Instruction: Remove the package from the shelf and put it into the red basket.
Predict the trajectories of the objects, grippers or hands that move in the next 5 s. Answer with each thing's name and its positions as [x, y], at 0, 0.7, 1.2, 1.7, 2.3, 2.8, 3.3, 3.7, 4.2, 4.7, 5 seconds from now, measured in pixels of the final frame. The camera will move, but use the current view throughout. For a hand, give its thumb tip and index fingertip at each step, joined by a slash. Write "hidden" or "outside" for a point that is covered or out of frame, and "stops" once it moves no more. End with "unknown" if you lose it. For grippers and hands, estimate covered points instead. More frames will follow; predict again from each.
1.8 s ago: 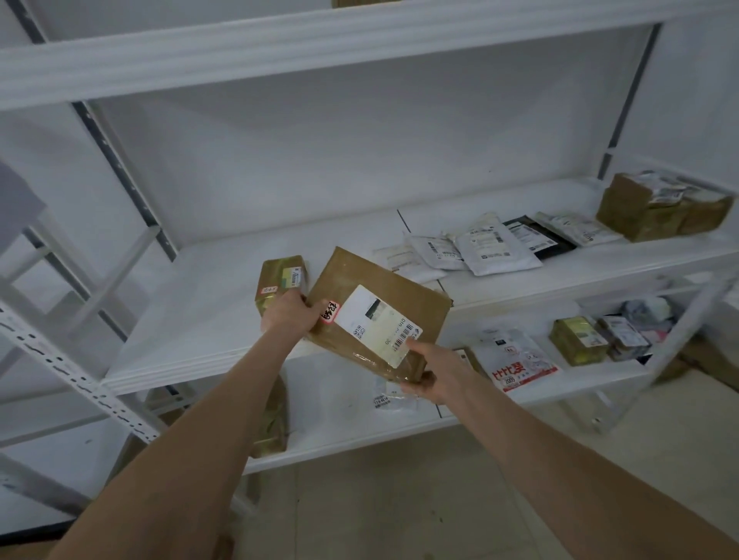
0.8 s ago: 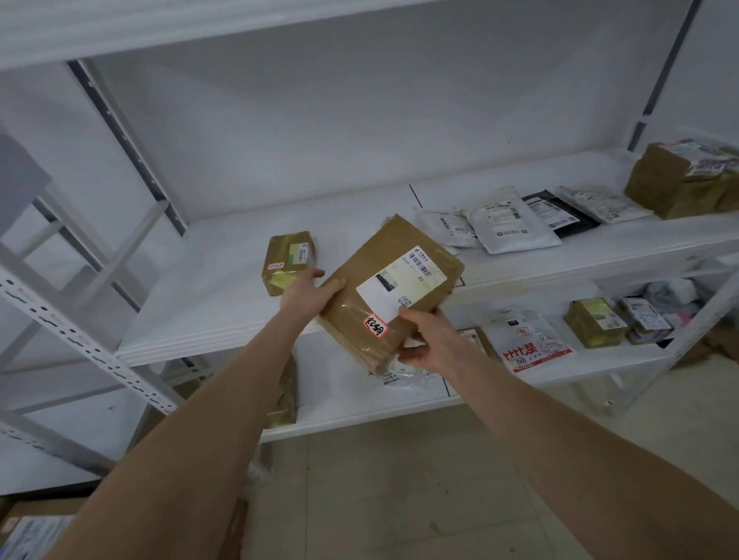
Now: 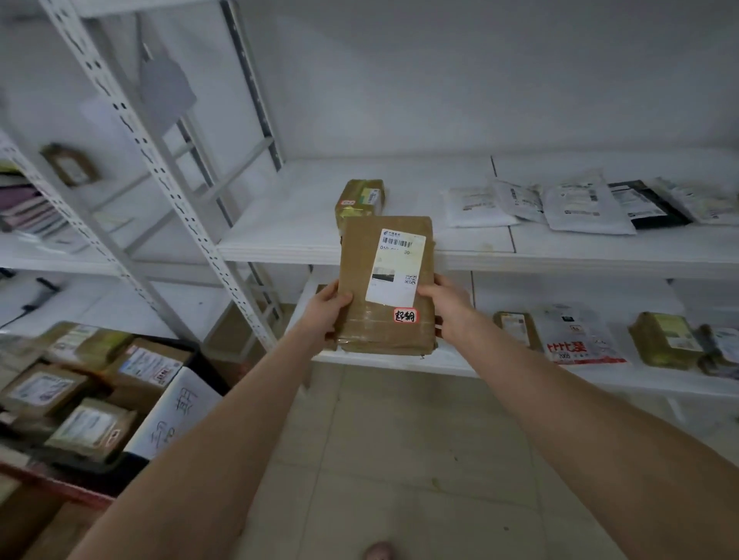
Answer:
wide flat brown cardboard package: [387, 284] [236, 391] [21, 517] [9, 559] [25, 551] [25, 535] stops
long narrow brown box with 010 label: [328, 318] [328, 318] [328, 318] [328, 318] [328, 318] [328, 318] [328, 318] [328, 318] [328, 318] [344, 326] [352, 343]
left hand: [350, 295]/[348, 280] [187, 432]/[179, 410] outside outside outside [54, 517]/[35, 478] [205, 424]/[205, 390] [293, 371]/[294, 342] [313, 326]/[297, 318] [324, 337]/[327, 329] [327, 349]/[326, 334]
right hand: [416, 291]/[419, 274] [251, 392]/[256, 377] [28, 510]/[47, 480] [27, 529]/[32, 504] [62, 529]/[49, 511] [81, 482]/[76, 453] [236, 409]/[234, 377] [312, 368]/[318, 344] [322, 337]/[343, 327] [330, 329]/[344, 332] [329, 349]/[346, 349]

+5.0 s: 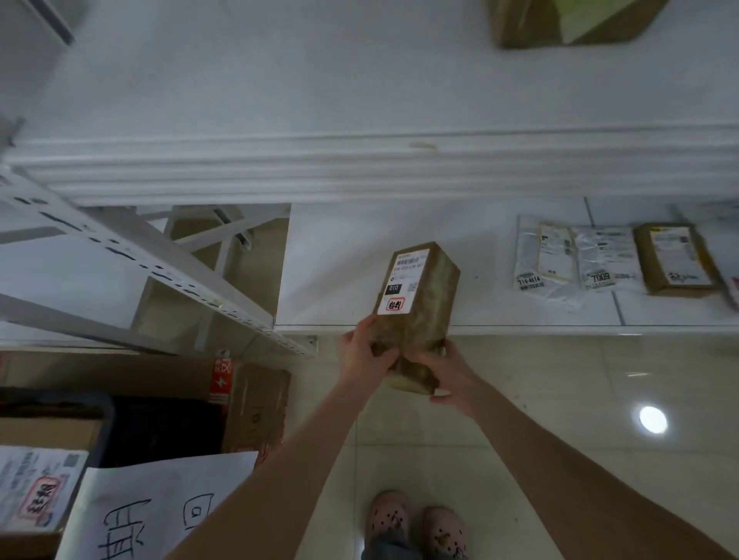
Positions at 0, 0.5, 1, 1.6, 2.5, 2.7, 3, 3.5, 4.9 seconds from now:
long narrow brown box with 010 label: [415, 312] [427, 341] [461, 357] [584, 346] [603, 411] [584, 423] [519, 459] outside outside
left hand: [393, 350]/[378, 315] [408, 394]/[411, 351] [515, 416]/[443, 373] outside/[644, 442] outside unknown
right hand: [400, 354]/[423, 339] [429, 362]/[426, 379] [538, 454]/[514, 432] outside outside outside outside outside outside

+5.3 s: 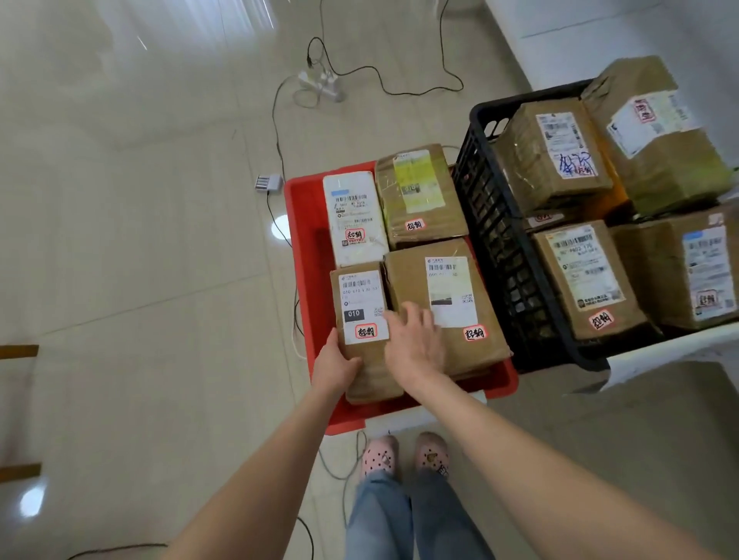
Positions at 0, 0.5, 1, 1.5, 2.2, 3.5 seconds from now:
wide flat brown cardboard package: [447, 307] [445, 305] [440, 310] [445, 307] [430, 313] [414, 317]
long narrow brown box with 010 label: [365, 330] [357, 332] [356, 335] [358, 333] [358, 337] [339, 339]
left hand: [358, 362]/[345, 331] [366, 349]/[347, 308] [372, 349]/[355, 315] [366, 350]/[366, 321] [363, 360]/[324, 330] [357, 366]/[355, 330]
right hand: [389, 339]/[386, 305] [397, 338]/[419, 294] [405, 334]/[446, 287] [388, 327]/[390, 284] [378, 335]/[410, 293] [420, 358]/[430, 306]

